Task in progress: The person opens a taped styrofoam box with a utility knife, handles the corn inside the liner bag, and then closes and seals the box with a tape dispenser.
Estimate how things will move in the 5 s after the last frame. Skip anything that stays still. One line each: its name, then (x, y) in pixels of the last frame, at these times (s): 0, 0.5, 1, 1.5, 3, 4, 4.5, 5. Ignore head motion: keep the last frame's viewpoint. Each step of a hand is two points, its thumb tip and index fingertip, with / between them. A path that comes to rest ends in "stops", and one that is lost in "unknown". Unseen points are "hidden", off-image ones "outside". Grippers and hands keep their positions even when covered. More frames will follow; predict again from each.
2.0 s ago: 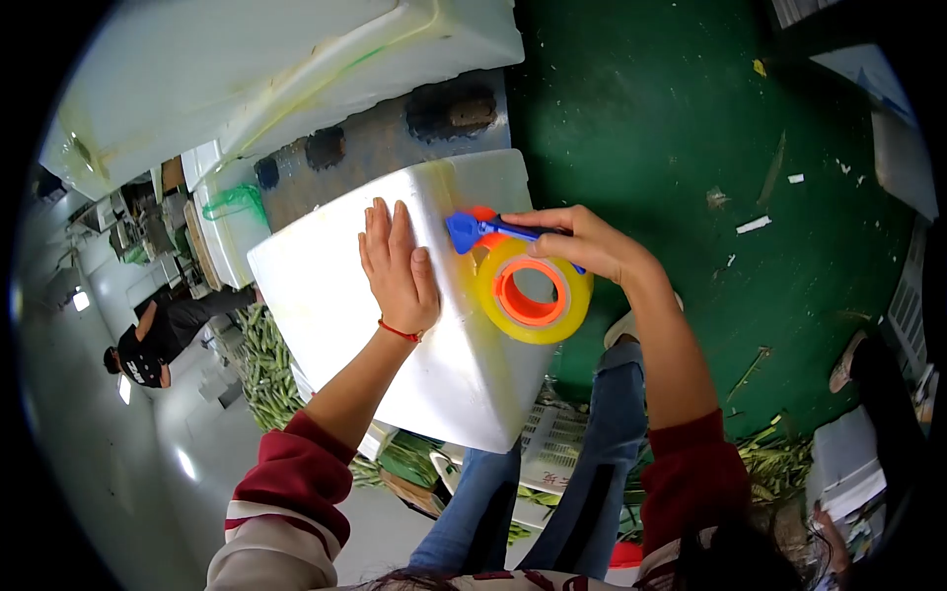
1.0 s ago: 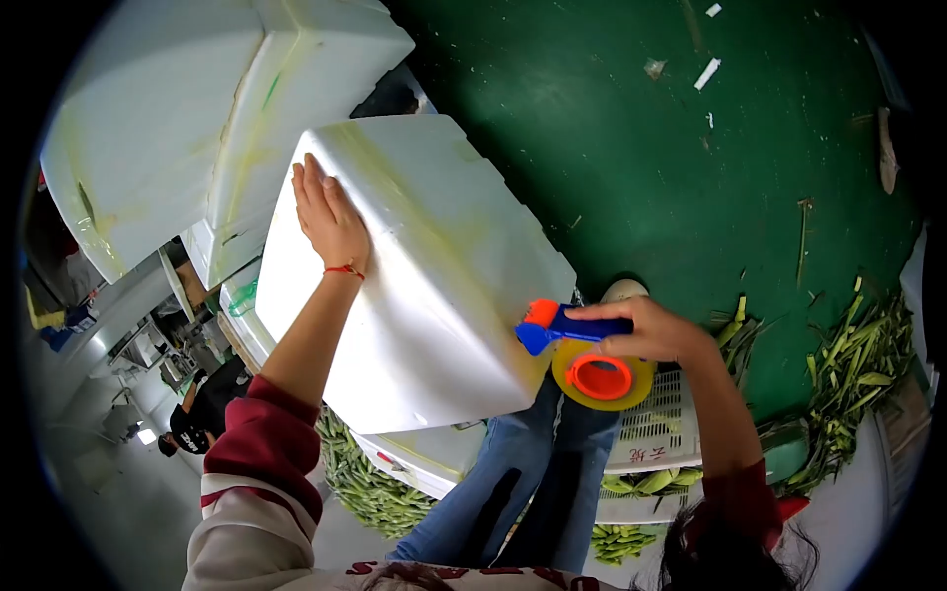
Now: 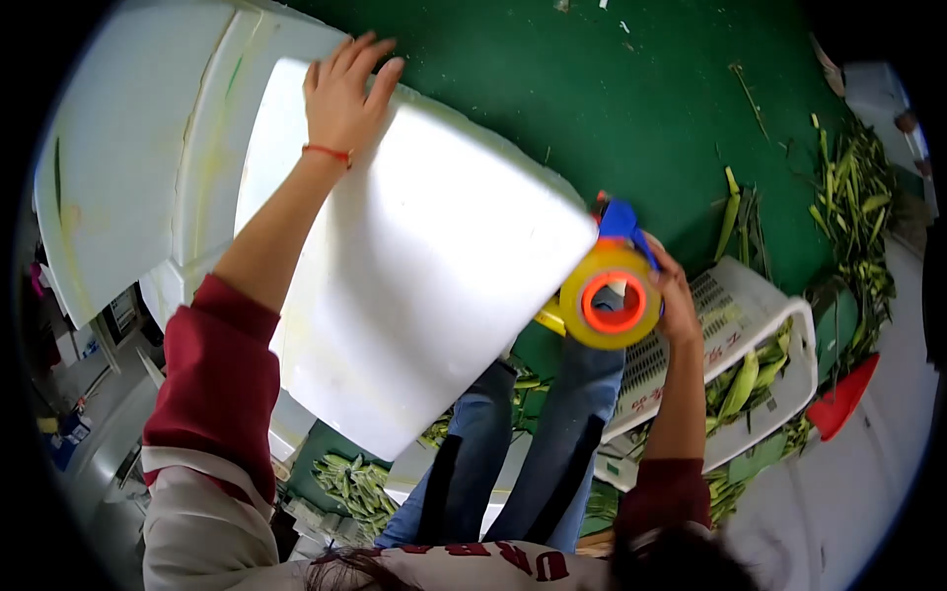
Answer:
blue and orange tape dispenser with yellow tape roll: (611, 282) (609, 284) (564, 343) (490, 410) (377, 439) (326, 415) (319, 412) (324, 405)
left hand: (397, 67)/(391, 43) (452, 410)/(446, 372) (450, 408)/(452, 373) (448, 410)/(455, 385) (361, 441)/(370, 428) (318, 413)/(321, 402) (309, 411)/(314, 405) (310, 401)/(313, 390)
right hand: (649, 278)/(635, 235) (652, 275)/(638, 242) (601, 344)/(595, 307) (512, 412)/(516, 383) (378, 454)/(407, 440) (276, 370)/(264, 350) (264, 380)/(254, 357) (264, 379)/(257, 355)

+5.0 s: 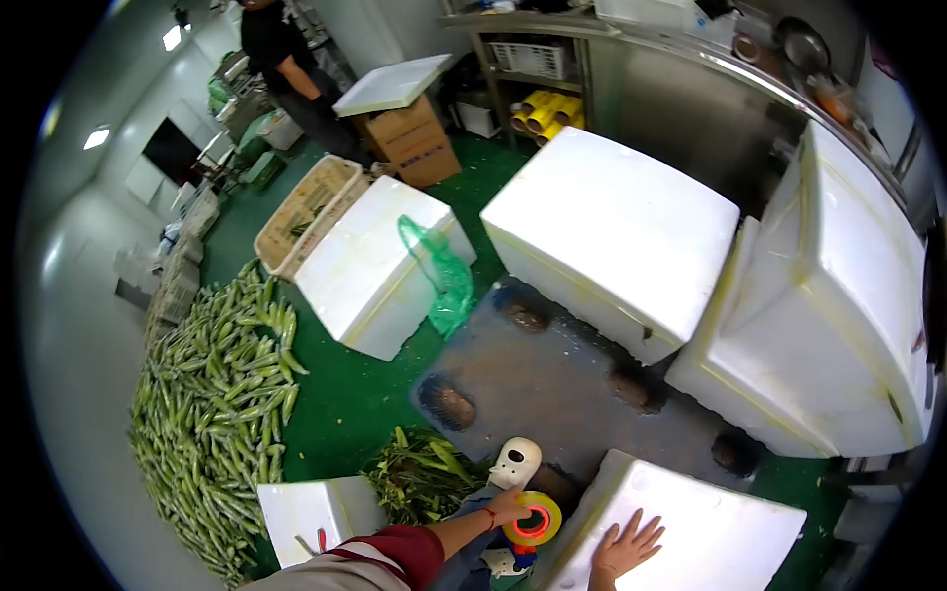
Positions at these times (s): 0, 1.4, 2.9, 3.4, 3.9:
blue and orange tape dispenser with yellow tape roll: (530, 526) (530, 519) (663, 407) (682, 447) (684, 445)
left hand: (532, 511)/(526, 493) (526, 507)/(520, 496) (671, 395)/(671, 382) (695, 444)/(702, 435) (695, 446)/(702, 437)
right hand: (619, 526)/(643, 514) (623, 497)/(641, 476) (621, 497)/(631, 482) (629, 495)/(644, 475) (755, 518)/(770, 501)

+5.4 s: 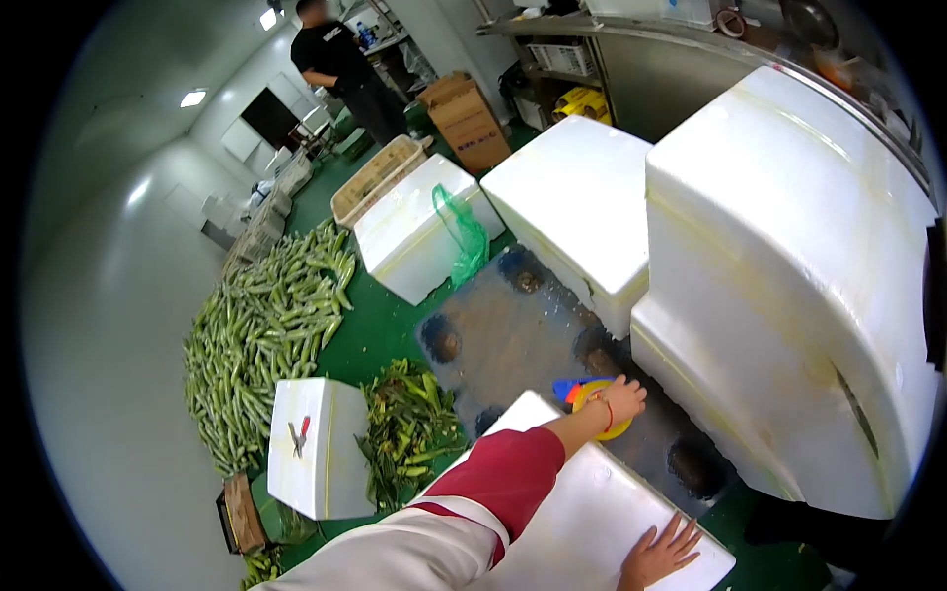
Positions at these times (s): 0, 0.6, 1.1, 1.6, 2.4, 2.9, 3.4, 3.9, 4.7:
blue and orange tape dispenser with yellow tape roll: (595, 406) (595, 403) (585, 398) (596, 403) (663, 434) (724, 491) (754, 519) (777, 553) (723, 588)
left hand: (631, 411)/(632, 410) (629, 410)/(633, 407) (637, 400)/(644, 391) (602, 440)/(606, 415) (599, 451)/(599, 415) (599, 446)/(611, 421) (601, 446)/(611, 425) (601, 446)/(609, 425) (700, 539)/(712, 519)
right hand: (657, 528)/(682, 515) (653, 529)/(678, 515) (582, 390)/(581, 376) (591, 377)/(592, 380) (671, 409)/(658, 411) (738, 468)/(723, 467) (772, 500)/(760, 492) (795, 536)/(784, 528) (742, 584)/(741, 568)

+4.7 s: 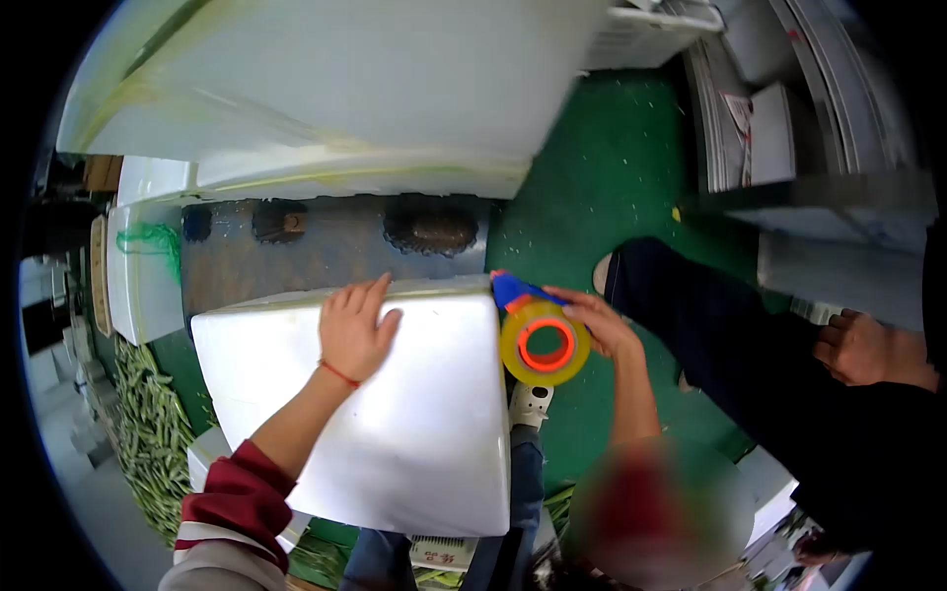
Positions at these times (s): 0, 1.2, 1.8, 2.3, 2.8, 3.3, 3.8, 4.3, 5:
blue and orange tape dispenser with yellow tape roll: (540, 334) (507, 555) (443, 547) (353, 534) (277, 504) (237, 460) (224, 434) (205, 399) (198, 276)
left hand: (393, 311)/(384, 279) (414, 489)/(434, 469) (405, 520)/(420, 511) (313, 543)/(312, 532) (268, 507)/(273, 494) (223, 450)/(231, 441) (213, 425)/(218, 415) (198, 385)/(203, 372) (192, 263)/(202, 245)
right hand: (562, 313)/(544, 294) (527, 560)/(526, 542) (457, 556)/(466, 541) (358, 546)/(372, 534) (278, 520)/(294, 512) (235, 482)/(253, 475) (282, 529)/(287, 522) (192, 311)/(210, 311) (184, 299)/(192, 283)

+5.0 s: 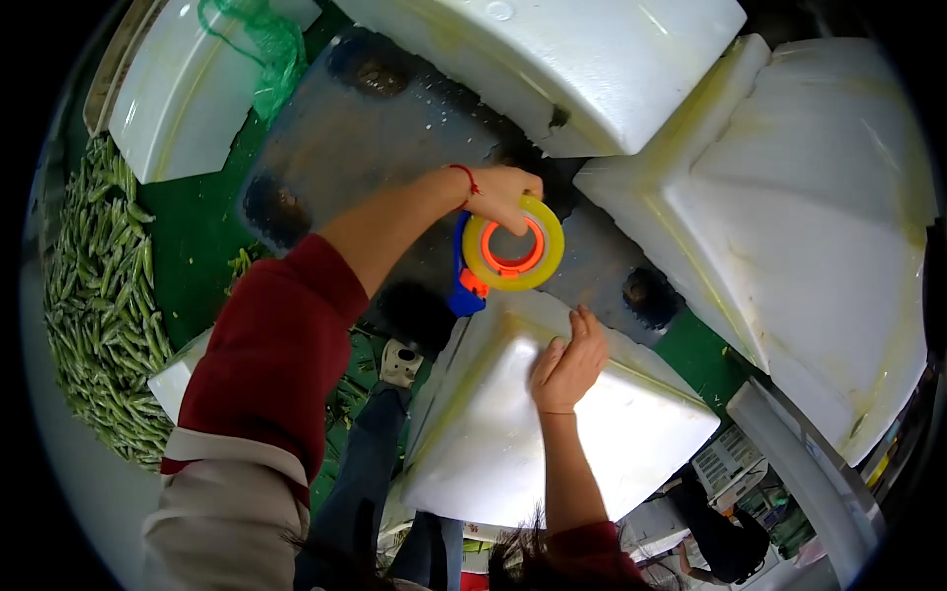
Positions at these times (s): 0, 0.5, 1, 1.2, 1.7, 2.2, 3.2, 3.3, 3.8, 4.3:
blue and orange tape dispenser with yellow tape roll: (505, 251) (603, 322) (602, 330) (653, 345) (708, 371) (718, 382) (726, 431) (701, 445) (686, 447) (681, 469)
left hand: (515, 230)/(532, 206) (615, 318)/(625, 300) (618, 325)/(625, 314) (666, 341)/(672, 330) (721, 371)/(720, 363) (727, 379)/(729, 369) (729, 432)/(728, 425) (707, 444)/(701, 441) (668, 468)/(667, 459) (663, 480)/(679, 463)
right hand: (557, 336)/(574, 313) (572, 349)/(607, 324) (711, 442)/(720, 437) (710, 439)/(712, 433) (708, 437)/(714, 432) (705, 445)/(711, 439) (684, 464)/(686, 459) (702, 450)/(701, 444) (702, 463)/(697, 440) (692, 462)/(690, 445)

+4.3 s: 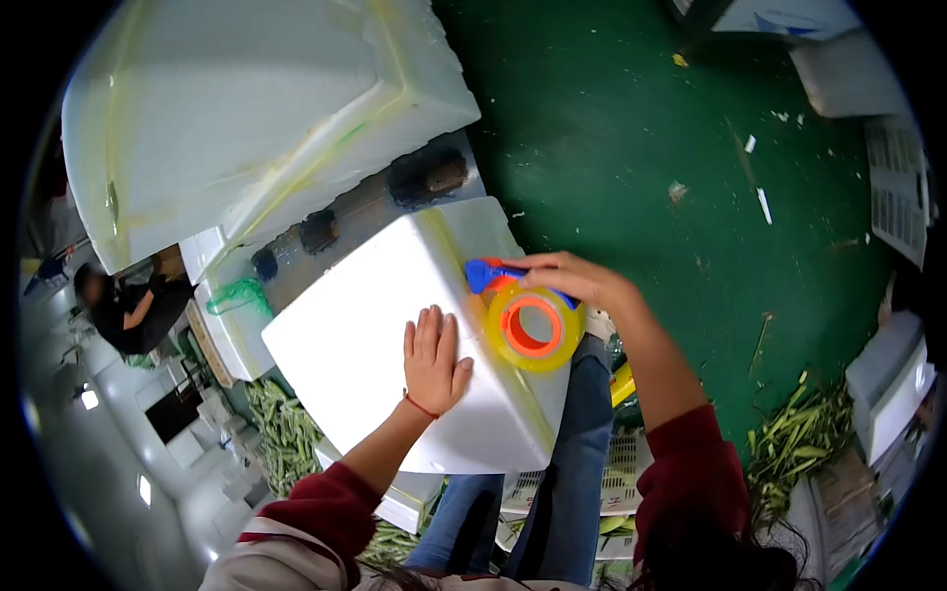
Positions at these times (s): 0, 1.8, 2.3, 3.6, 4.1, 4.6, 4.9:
blue and orange tape dispenser with yellow tape roll: (528, 315) (603, 545) (475, 567) (271, 443) (290, 427) (291, 430) (294, 434)
left hand: (466, 358)/(448, 316) (501, 459)/(503, 443) (411, 506)/(444, 490) (323, 380)/(332, 383) (368, 347)/(377, 347) (310, 393)/(323, 379) (297, 420)/(298, 400)
right hand: (523, 287)/(505, 265) (598, 542)/(600, 524) (480, 590)/(482, 555) (263, 465)/(264, 447) (279, 442)/(278, 427) (286, 445)/(285, 432) (292, 446)/(289, 434)

